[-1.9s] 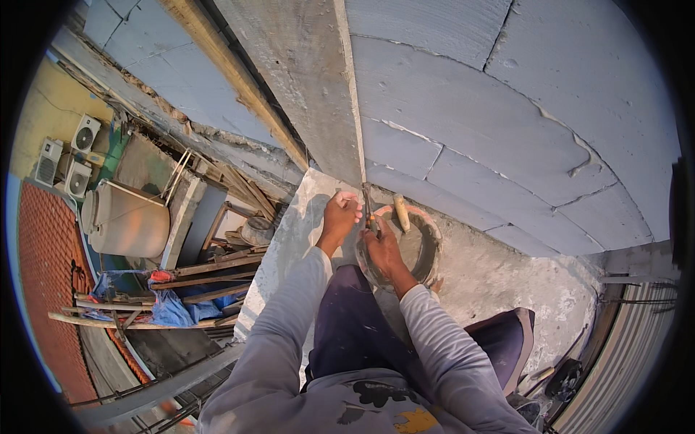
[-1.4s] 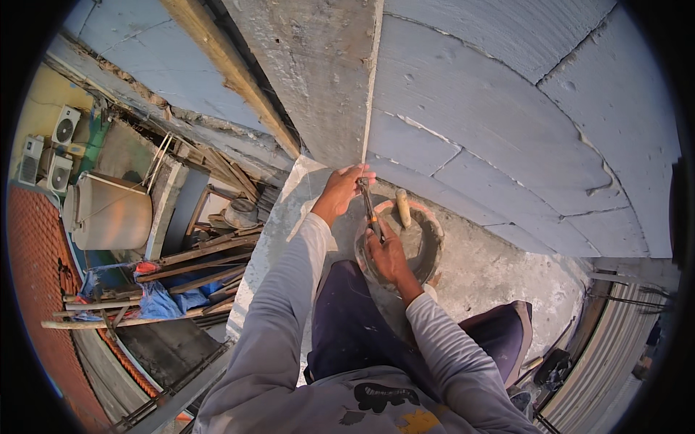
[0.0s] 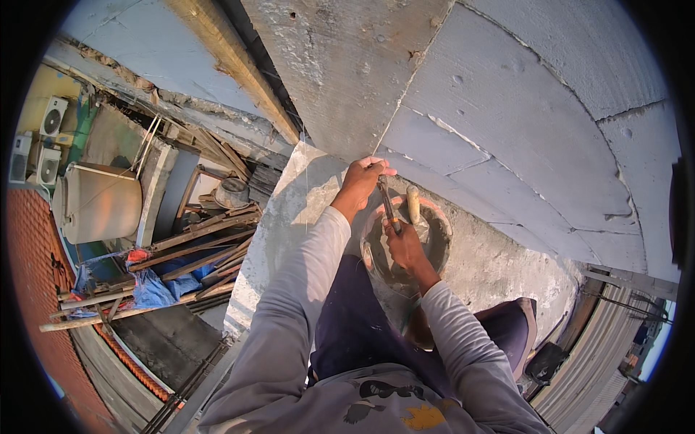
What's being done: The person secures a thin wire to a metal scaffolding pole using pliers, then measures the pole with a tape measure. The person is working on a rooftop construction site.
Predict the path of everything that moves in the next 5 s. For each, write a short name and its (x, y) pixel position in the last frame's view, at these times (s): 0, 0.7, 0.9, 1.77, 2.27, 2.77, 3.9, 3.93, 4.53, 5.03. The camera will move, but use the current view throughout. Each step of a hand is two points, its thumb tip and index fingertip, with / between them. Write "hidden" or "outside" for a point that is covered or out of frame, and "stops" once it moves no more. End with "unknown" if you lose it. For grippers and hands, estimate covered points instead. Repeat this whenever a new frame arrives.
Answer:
metal pincer pliers with orange grips: (388, 204) (386, 201) (386, 196) (463, 243) (468, 252) (406, 261) (312, 387) stops
thin white string line: hidden (300, 179) (300, 179) (300, 179) (300, 179) (300, 179) (300, 179) (300, 179) (303, 296) (275, 302)
left hand: (380, 163)/(384, 164) (378, 161)/(383, 162) (381, 160)/(386, 161) (362, 151)/(367, 151) (382, 159)/(363, 150) (382, 235)/(389, 234) (296, 380)/(299, 377) (296, 377)/(300, 373) (295, 368)/(298, 366) (263, 383)/(263, 380)
right hand: (385, 221)/(388, 229) (385, 227)/(386, 236) (387, 219)/(390, 228) (455, 251)/(451, 266) (462, 257)/(454, 268) (408, 263)/(415, 257) (297, 341)/(298, 338) (295, 344)/(296, 340) (298, 338)/(296, 336) (246, 378)/(248, 373)

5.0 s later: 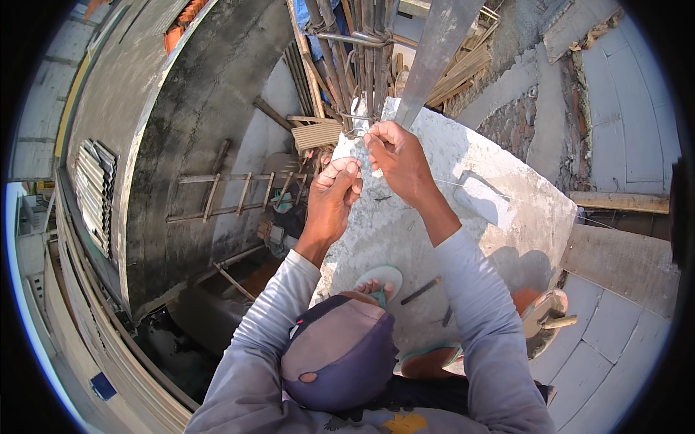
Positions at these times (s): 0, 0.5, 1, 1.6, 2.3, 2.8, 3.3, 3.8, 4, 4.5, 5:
thin white string line: (483, 193) (489, 189) (474, 187) (382, 190) (470, 213) (468, 206) (484, 220) (488, 222) (488, 221) (478, 206) (457, 188)
left hand: (353, 169)/(359, 169) (351, 175)/(356, 170) (336, 189)/(341, 184) (350, 195)/(347, 194) (361, 206)/(367, 187) (364, 195)/(371, 202) (366, 198)/(368, 197) (368, 201)/(365, 196) (370, 202)/(368, 194) (347, 191)/(351, 192) (337, 196)/(344, 197)
right hand: (368, 138)/(369, 139) (341, 157)/(341, 156) (350, 184)/(350, 176) (369, 164)/(365, 165) (360, 181)/(361, 180) (378, 203)/(381, 198) (378, 199)/(378, 199) (382, 193)/(375, 197) (380, 192)/(375, 198) (387, 190)/(387, 185) (357, 211)/(358, 196)

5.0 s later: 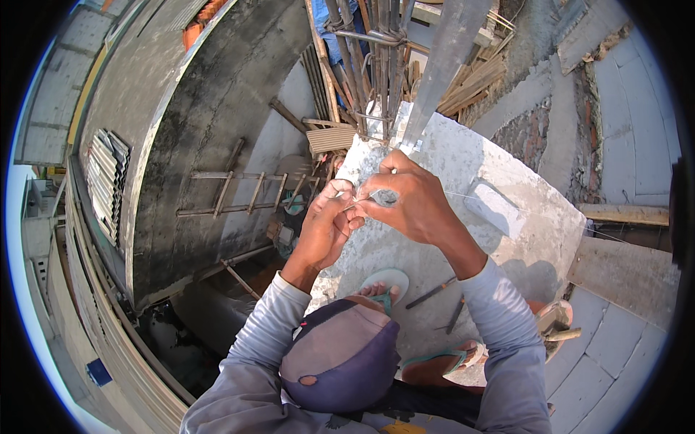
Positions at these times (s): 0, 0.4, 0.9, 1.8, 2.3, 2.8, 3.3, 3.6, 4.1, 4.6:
thin white string line: (467, 195) (477, 202) (488, 213) (487, 214) (477, 199) (474, 188) (464, 191) (460, 188) (460, 182) (460, 192)
left hand: (348, 194)/(355, 195) (367, 188)/(376, 188) (372, 189)/(376, 187) (376, 192)/(375, 186) (357, 184)/(361, 185) (361, 192)/(362, 189) (347, 190)/(348, 187) (348, 203)/(349, 194) (351, 205)/(351, 199) (354, 201)/(357, 196)
right hand: (366, 210)/(369, 194) (381, 202)/(382, 191) (386, 187)/(387, 184) (389, 184)/(389, 183) (385, 183)/(385, 178) (385, 189)/(385, 179) (370, 209)/(371, 195) (370, 207)/(370, 198) (375, 199)/(368, 193) (370, 199)/(368, 191)

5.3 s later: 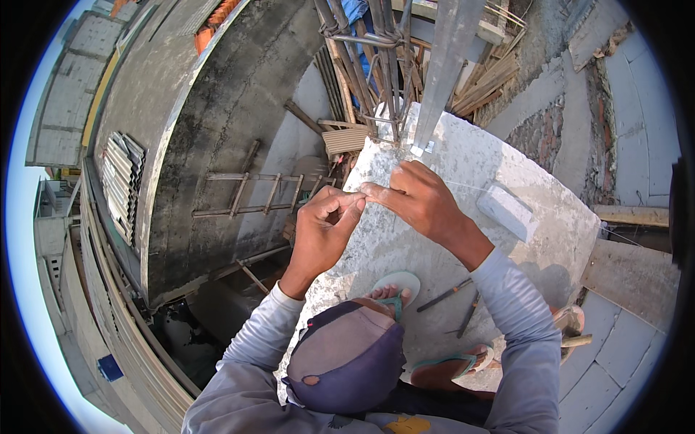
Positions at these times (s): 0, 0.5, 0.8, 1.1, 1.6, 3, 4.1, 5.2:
thin white string line: (469, 187) (482, 196) (495, 205) (500, 206) (502, 219) (498, 210) (584, 130) (544, 118)
left hand: (360, 204)/(364, 198) (351, 208)/(361, 204) (352, 207)/(357, 200) (337, 201)/(344, 199) (333, 196)/(340, 203) (335, 178)/(343, 176) (400, 119)/(405, 106) (402, 116)/(398, 111)
right hand: (386, 202)/(377, 192) (372, 213)/(375, 206) (362, 201)/(368, 190) (365, 204)/(370, 199) (365, 192)/(370, 187) (337, 240)/(358, 211) (520, 81)/(518, 75) (431, 65)/(414, 70)

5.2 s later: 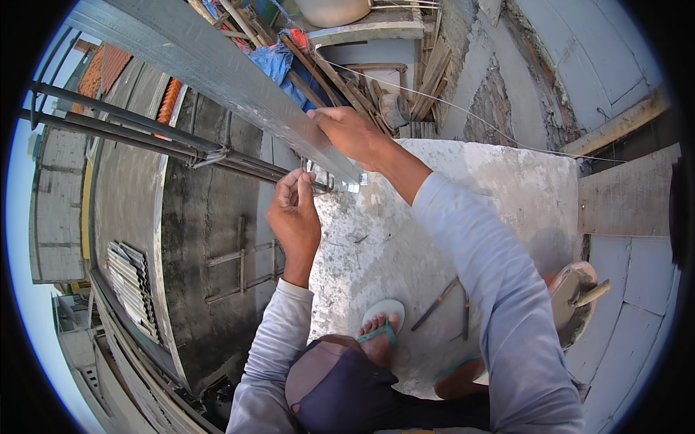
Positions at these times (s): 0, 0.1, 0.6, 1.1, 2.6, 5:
thin white string line: (445, 103) (441, 114) (441, 134) (432, 132) (371, 141) (607, 144)
left hand: (304, 177)/(303, 172) (307, 200)/(307, 197) (290, 261)/(308, 252) (294, 173)/(301, 172) (284, 187)/(277, 175) unknown
right hand: (313, 118)/(304, 128) (322, 119)/(322, 126) (308, 237)/(310, 227) (354, 167)/(354, 157) (332, 148)/(327, 149) (631, 154)/(632, 156)

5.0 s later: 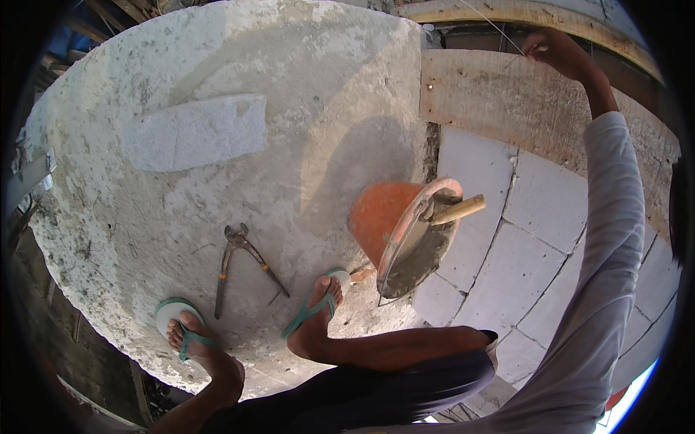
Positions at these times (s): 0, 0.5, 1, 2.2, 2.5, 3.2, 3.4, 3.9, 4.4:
thin white string line: (491, 24) outside (76, 42) (62, 68) (109, 25) hidden hidden hidden hidden

